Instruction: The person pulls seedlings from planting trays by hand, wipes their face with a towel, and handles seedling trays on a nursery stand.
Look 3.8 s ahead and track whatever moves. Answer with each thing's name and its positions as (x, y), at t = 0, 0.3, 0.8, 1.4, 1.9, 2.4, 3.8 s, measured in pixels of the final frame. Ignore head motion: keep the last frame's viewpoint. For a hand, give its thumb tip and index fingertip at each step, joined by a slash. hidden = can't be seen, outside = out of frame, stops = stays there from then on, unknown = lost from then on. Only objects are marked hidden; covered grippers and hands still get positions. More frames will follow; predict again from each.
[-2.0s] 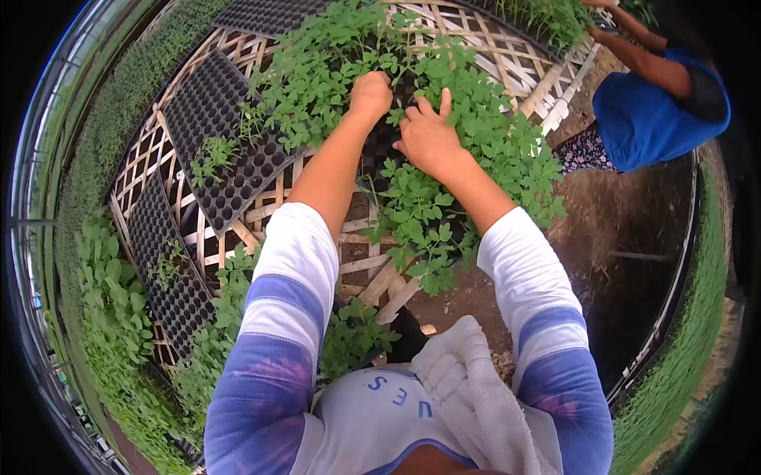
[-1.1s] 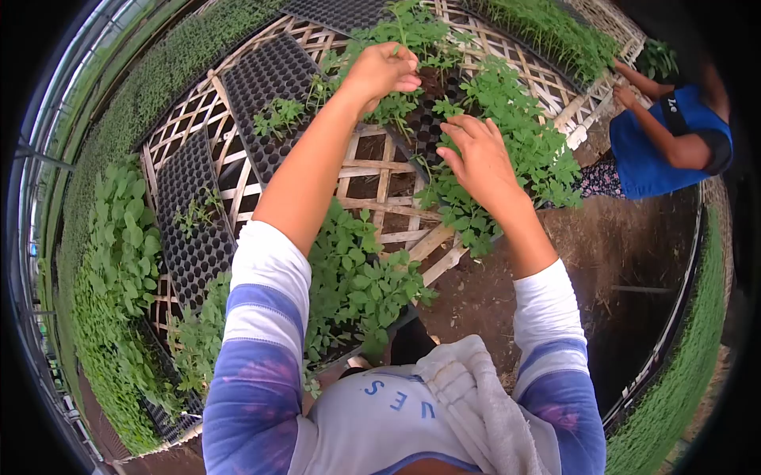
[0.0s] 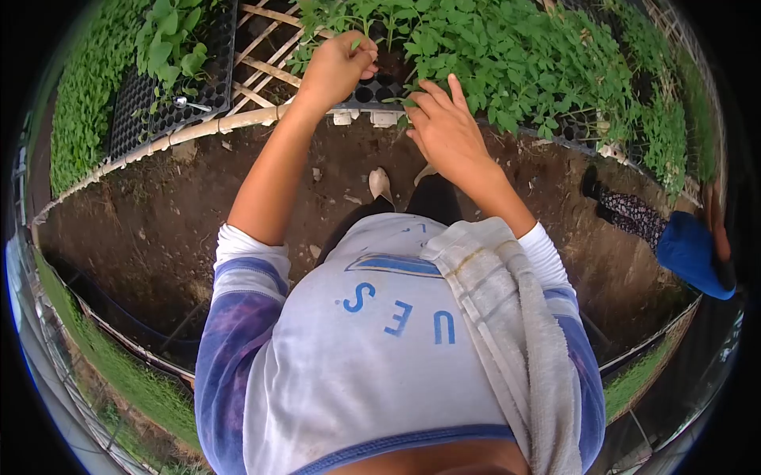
leafy seedling with soil plug: (375, 42) (381, 48) (390, 55) (388, 56) (392, 62) hidden hidden
left hand: (371, 54)/(373, 54) (377, 65)/(378, 65) (392, 75)/(385, 68) (384, 76)/(375, 71) (372, 76)/(380, 69) (636, 28)/(631, 22) (655, 95)/(654, 93)
right hand: (416, 129)/(413, 110) (416, 138)/(414, 117) (416, 139)/(416, 117) (413, 136)/(413, 113) (431, 136)/(426, 112) (639, 150)/(651, 139) (671, 121)/(678, 124)

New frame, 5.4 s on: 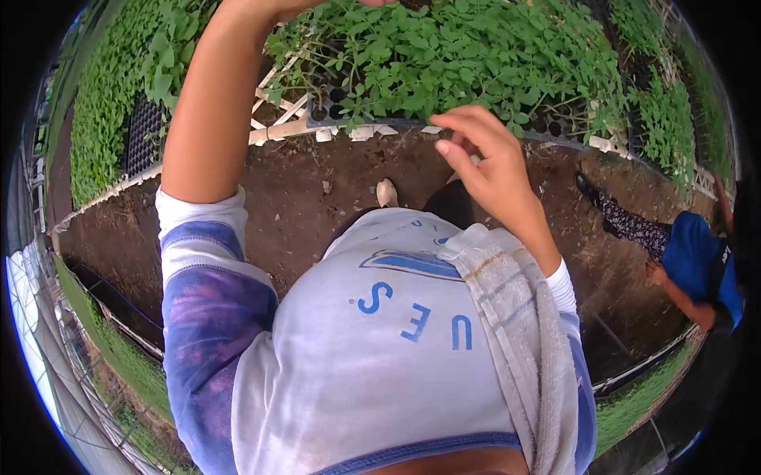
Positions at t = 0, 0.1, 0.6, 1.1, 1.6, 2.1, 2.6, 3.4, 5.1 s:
leafy seedling with soil plug: hidden (339, 23) (326, 81) (326, 88) (329, 90) (333, 98) hidden hidden hidden

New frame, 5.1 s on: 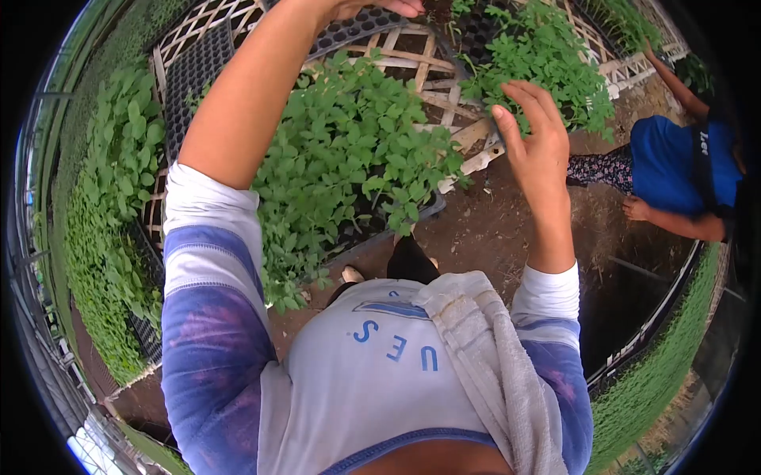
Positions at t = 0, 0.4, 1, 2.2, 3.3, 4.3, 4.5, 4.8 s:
black tray densely filled with seedlings: (321, 178) (321, 178) (321, 178) (321, 178) (290, 180) stops
leafy seedling with soil plug: hidden hidden (217, 306) (235, 305) hidden hidden hidden hidden

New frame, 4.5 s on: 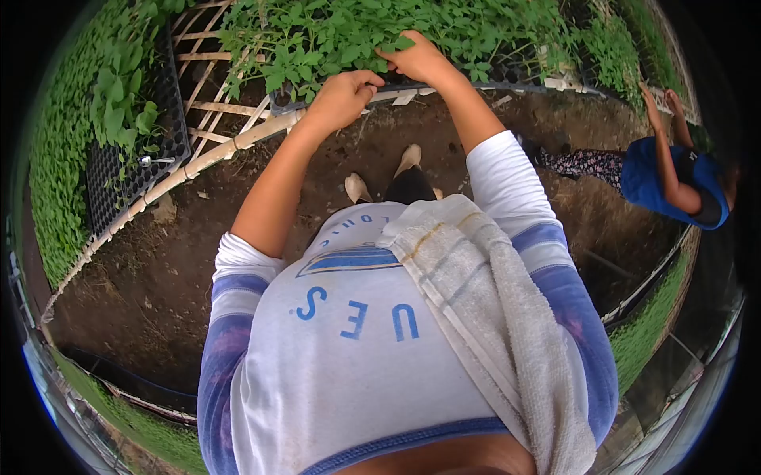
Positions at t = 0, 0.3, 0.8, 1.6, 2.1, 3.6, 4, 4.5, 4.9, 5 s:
leafy seedling with soil plug: hidden hidden hidden hidden hidden hidden (618, 57) (624, 56) (644, 52) (644, 53)
left hand: (371, 88)/(376, 78) (369, 71)/(373, 46) (384, 74)/(385, 53) (471, 117)/(475, 110) (604, 107)/(601, 107) (643, 67)/(642, 68) (611, 61)/(607, 55) (623, 59)/(621, 58) (644, 54)/(641, 53) (647, 52)/(642, 50)
right hand: (376, 51)/(384, 54) (406, 64)/(403, 60) (423, 68)/(412, 66) (605, 118)/(601, 114) (609, 85)/(602, 85) (627, 83)/(621, 75) (623, 84)/(618, 75) (621, 85)/(615, 75) (615, 90)/(612, 84) (610, 96)/(607, 92)

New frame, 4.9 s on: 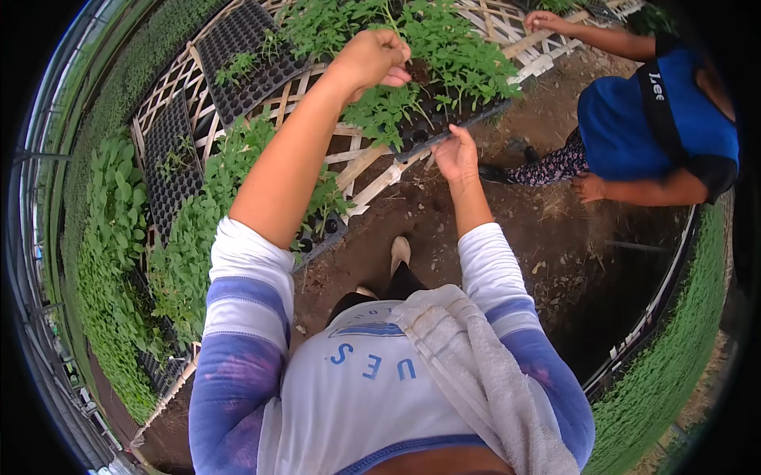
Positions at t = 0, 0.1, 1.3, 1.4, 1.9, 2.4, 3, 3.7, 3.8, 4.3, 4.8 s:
leafy seedling with soil plug: (407, 52) (361, 89) (221, 295) (220, 294) (227, 303) hidden hidden hidden hidden hidden hidden
leafy seedling with soil plug: hidden hidden hidden hidden hidden hidden hidden (452, 81) (448, 78) (266, 213) (230, 327)
left hand: (407, 55)/(407, 58) (357, 85)/(358, 86) (236, 304)/(233, 301) (238, 303)/(235, 300) (238, 311)/(235, 307) (307, 328)/(308, 324) (429, 113)/(426, 111) (450, 88)/(449, 88) (449, 82)/(447, 83) (248, 210)/(251, 211) (228, 331)/(231, 327)
right hand: (449, 127)/(451, 113) (448, 141)/(454, 128) (300, 327)/(290, 321) (307, 325)/(298, 318) (325, 308)/(317, 300) (430, 207)/(428, 200) (441, 141)/(445, 111) (454, 144)/(463, 118) (455, 145)/(463, 119) (369, 216)/(364, 202) (276, 314)/(257, 308)

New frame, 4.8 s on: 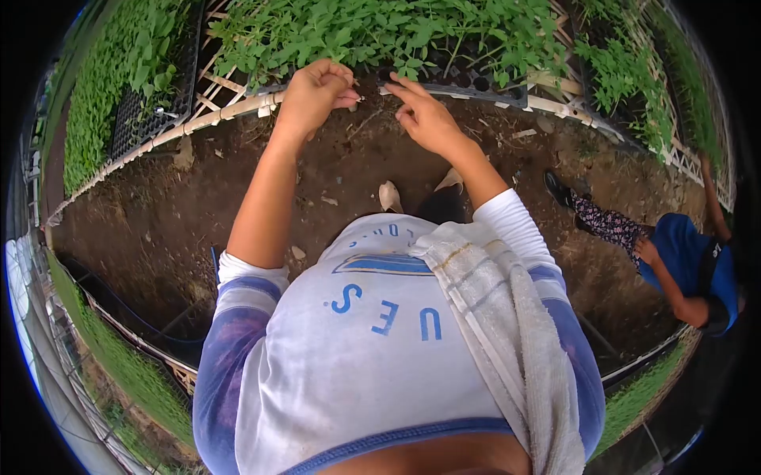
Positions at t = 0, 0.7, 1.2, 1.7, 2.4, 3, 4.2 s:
black tray densely filled with seedlings: (386, 36) (386, 36) (385, 32) (384, 14) (381, 26) (407, 35) (407, 35)
left hand: (354, 72)/(356, 74) (371, 81)/(358, 74) (345, 88)/(347, 88) (335, 46)/(336, 49) (337, 82)/(339, 82) (299, 76)/(296, 80) (634, 3)/(630, 0)
right hand: (408, 109)/(395, 86) (406, 106)/(392, 87) (399, 107)/(391, 89) (453, 81)/(448, 74) (444, 102)/(438, 96) (446, 121)/(441, 116) (647, 82)/(649, 77)

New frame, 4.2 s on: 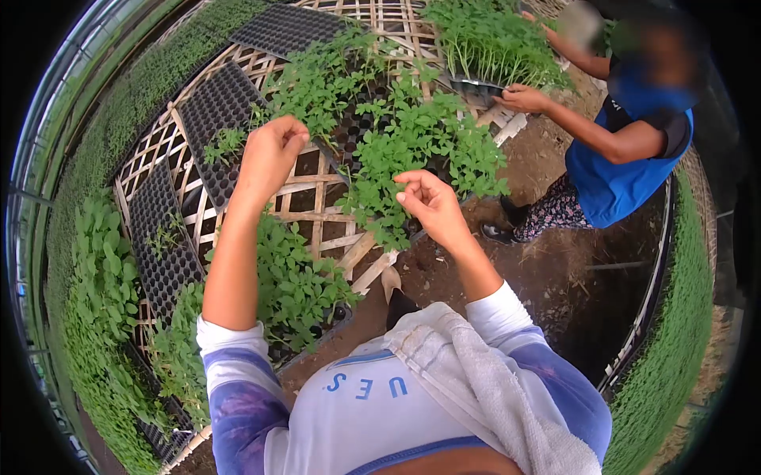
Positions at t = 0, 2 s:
left hand: (303, 136)/(300, 134) (186, 326)/(186, 323)
right hand: (399, 199)/(398, 182) (337, 361)/(328, 350)

